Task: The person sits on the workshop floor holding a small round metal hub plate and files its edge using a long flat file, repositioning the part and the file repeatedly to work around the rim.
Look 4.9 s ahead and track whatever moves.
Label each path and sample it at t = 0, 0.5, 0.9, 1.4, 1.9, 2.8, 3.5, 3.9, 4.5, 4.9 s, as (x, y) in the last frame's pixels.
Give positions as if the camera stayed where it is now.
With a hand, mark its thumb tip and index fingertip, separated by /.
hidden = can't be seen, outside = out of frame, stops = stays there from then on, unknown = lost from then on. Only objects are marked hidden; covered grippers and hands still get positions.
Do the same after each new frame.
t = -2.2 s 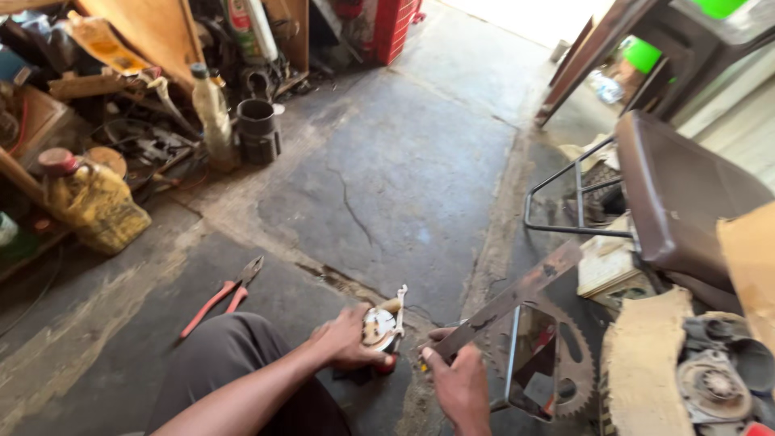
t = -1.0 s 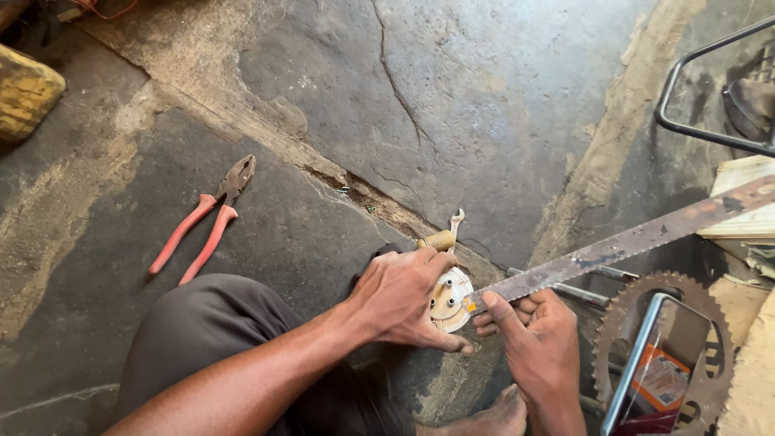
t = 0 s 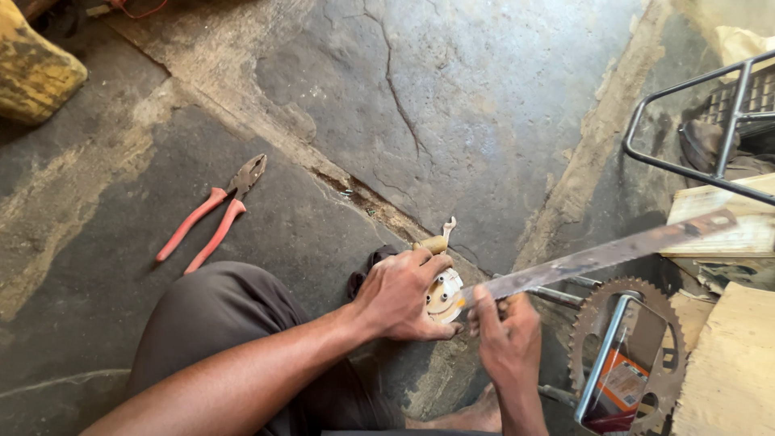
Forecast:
round white metal hub plate: (438, 297) (448, 302) (449, 293) (444, 289) (443, 292) (444, 302) (443, 303) (440, 296) (438, 306) (439, 316)
long flat hacksaw blade (file): (596, 259) (615, 257) (605, 256) (604, 262) (617, 268) (599, 253) (578, 258) (595, 266) (573, 252) (596, 247)
left hand: (451, 328)/(447, 259) (459, 338)/(456, 267) (466, 329)/(456, 259) (464, 328)/(450, 256) (463, 330)/(446, 258) (458, 344)/(457, 270) (457, 345)/(458, 269) (459, 338)/(448, 264) (450, 349)/(449, 275) (444, 361)/(454, 286)

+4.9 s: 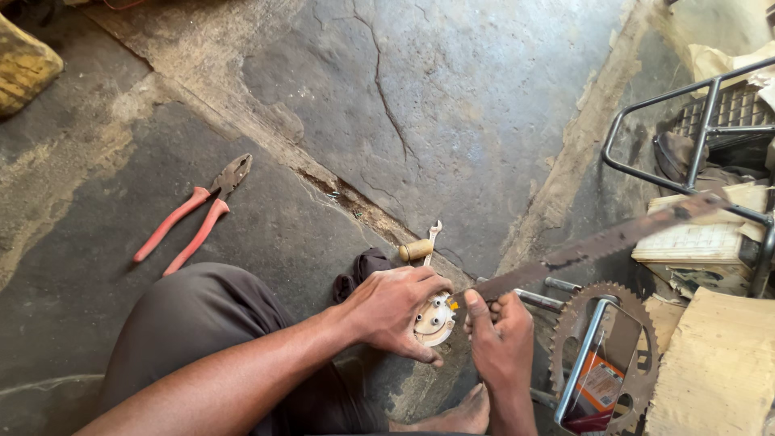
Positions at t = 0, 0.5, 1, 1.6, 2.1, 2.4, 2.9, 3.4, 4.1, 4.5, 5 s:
round white metal hub plate: (430, 319) (426, 327) (427, 327) (425, 327) (430, 325) (426, 316) (422, 337) (425, 320) (406, 343) (396, 353) (409, 305)
long flat hacksaw blade (file): (589, 249) (554, 247) (553, 254) (547, 257) (562, 258) (573, 257) (544, 250) (559, 249) (534, 284) (548, 332) (614, 322)
left hand: (435, 364)/(445, 287) (422, 360)/(446, 294) (421, 362)/(448, 301) (419, 362)/(447, 300) (428, 365)/(448, 298) (432, 365)/(440, 288) (420, 389)/(445, 299) (422, 370)/(450, 277) (407, 411)/(433, 315) (405, 418)/(430, 316) (412, 352)/(426, 256)
right hand: (468, 292)/(474, 306) (466, 297)/(473, 310) (461, 306)/(465, 312) (460, 308)/(462, 312) (468, 312)/(471, 317) (470, 312)/(471, 297) (459, 301)/(465, 296) (480, 299)/(483, 292) (458, 337)/(461, 328) (445, 378)/(461, 349) (449, 311)/(455, 305)

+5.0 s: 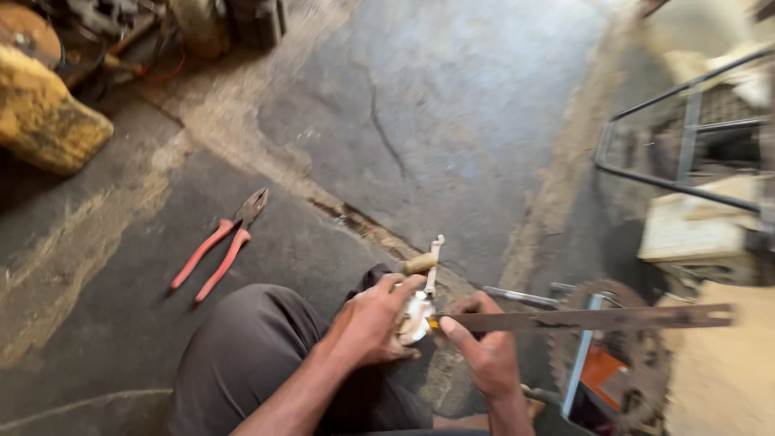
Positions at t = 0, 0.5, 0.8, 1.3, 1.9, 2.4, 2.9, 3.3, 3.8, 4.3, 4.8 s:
round white metal hub plate: (412, 319) (421, 304) (418, 305) (421, 304) (422, 315) (424, 313) (424, 303) (422, 305) (426, 302) (430, 305) (432, 304)
long flat hacksaw blade (file): (581, 320) (533, 343) (534, 346) (541, 343) (567, 344) (569, 346) (554, 321) (548, 303) (551, 301) (557, 305) (569, 303)
left hand: (417, 358)/(422, 277) (432, 339)/(432, 270) (420, 338)/(427, 274) (426, 344)/(429, 275) (424, 342)/(432, 285) (428, 339)/(432, 282) (437, 337)/(433, 275) (432, 333)/(435, 281) (443, 327)/(438, 276) (436, 335)/(443, 281) (441, 333)/(445, 278)
right hand: (444, 321)/(450, 316) (448, 313)/(446, 322) (457, 324)/(456, 314) (448, 314)/(450, 310) (453, 314)/(453, 312) (452, 314)/(453, 311) (463, 310)/(457, 322) (456, 304)/(461, 319) (457, 306)/(462, 314) stops

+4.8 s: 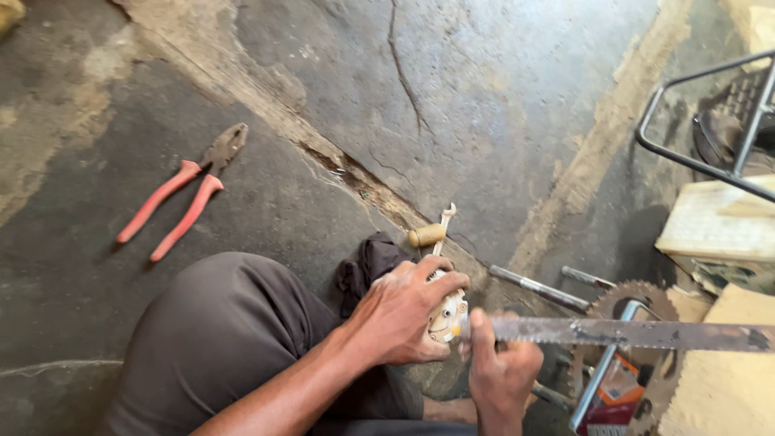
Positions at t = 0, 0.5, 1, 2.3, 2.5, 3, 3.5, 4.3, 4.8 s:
round white metal hub plate: (443, 312) (447, 315) (451, 312) (447, 298) (449, 307) (450, 305) (454, 310) (450, 307) (444, 292)
long flat hacksaw blade (file): (615, 333) (617, 327) (619, 332) (605, 317) (602, 302) (603, 303) (606, 315) (610, 305) (613, 320)
left hand: (450, 350)/(464, 282) (449, 349)/(468, 283) (451, 351)/(474, 285) (456, 330)/(467, 267) (452, 340)/(469, 277) (454, 340)/(471, 278) (453, 347)/(476, 286) (450, 343)/(470, 283) (439, 340)/(470, 251)
right hand: (475, 315)/(471, 326) (484, 307)/(480, 319) (487, 312)/(484, 321) (481, 306)/(479, 312) (479, 312)/(474, 320) (485, 313)/(479, 322) (484, 314)/(482, 322) (475, 324)/(475, 333) (500, 316)/(492, 307)

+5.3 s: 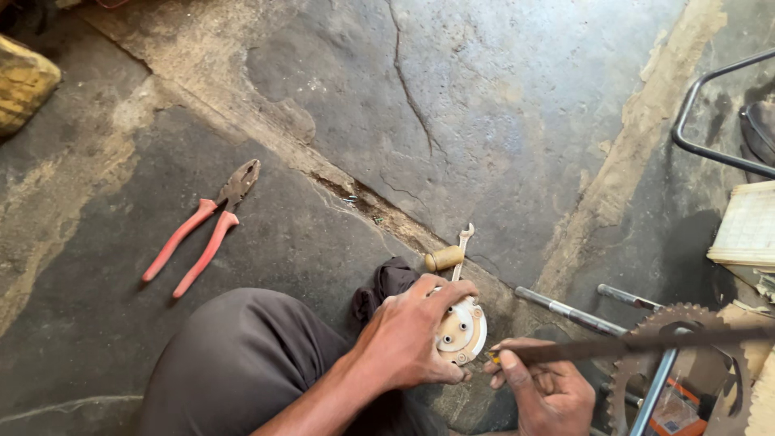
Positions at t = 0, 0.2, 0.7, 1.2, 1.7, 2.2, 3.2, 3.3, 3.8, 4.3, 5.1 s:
round white metal hub plate: (458, 331) (461, 339) (461, 347) (461, 351) (462, 347) (463, 349) (471, 358) (473, 360) (467, 345) stops
long flat hacksaw blade (file): (630, 345) (630, 309) (631, 317) (645, 350) outside (634, 397) (643, 342) (644, 343) (640, 351) (650, 372) (658, 362)
left hand: (463, 380)/(470, 289) (465, 380)/(463, 299) (477, 402)/(481, 314) (475, 399)/(479, 317) (483, 396)/(474, 311) (473, 393)/(477, 315) (486, 398)/(489, 324) (477, 404)/(490, 327) (483, 384)/(481, 310) (482, 384)/(485, 315) (479, 379)/(483, 307)
right hand: (511, 355)/(511, 342) (504, 360)/(502, 345) (495, 351)/(500, 340) (492, 347)/(500, 348) (505, 359)/(516, 364) (499, 358)/(504, 367) (501, 344)/(504, 367) (502, 348)/(502, 367) (498, 344)/(507, 352) (498, 349)/(512, 354) (502, 345)/(512, 360)

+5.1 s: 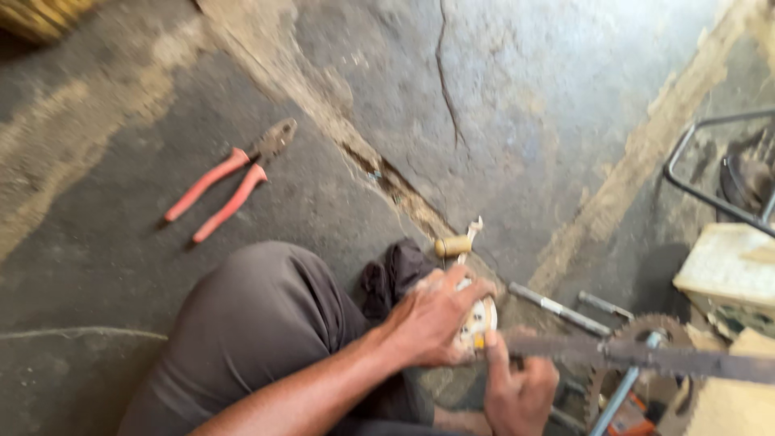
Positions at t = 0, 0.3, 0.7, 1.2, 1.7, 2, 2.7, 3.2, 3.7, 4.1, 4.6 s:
round white metal hub plate: (472, 325) (475, 322) (478, 323) (478, 319) (478, 322) (481, 321) (482, 299) (476, 310) stops
long flat hacksaw blade (file): (630, 355) (631, 364) (634, 354) (631, 358) (631, 358) (628, 354) (605, 351) (545, 377) (603, 385) (616, 382) (627, 371)
left hand: (480, 352)/(493, 292) (480, 351)/(495, 293) (479, 351)/(499, 292) (478, 353)/(494, 292) (473, 353)/(496, 296) (475, 347)/(501, 293) (485, 328)/(501, 253) (487, 323)/(489, 264) (478, 340)/(484, 273) (481, 341)/(485, 274) (485, 347)/(486, 274)
right hand: (499, 328)/(505, 342) (495, 332)/(503, 340) (501, 330)/(511, 342) (497, 331)/(505, 341) (497, 332)/(503, 341) (502, 326)/(505, 336) (512, 326)/(506, 333) (492, 321)/(490, 334) (501, 328)/(491, 338) (505, 329)/(496, 340) (499, 323)/(489, 339)

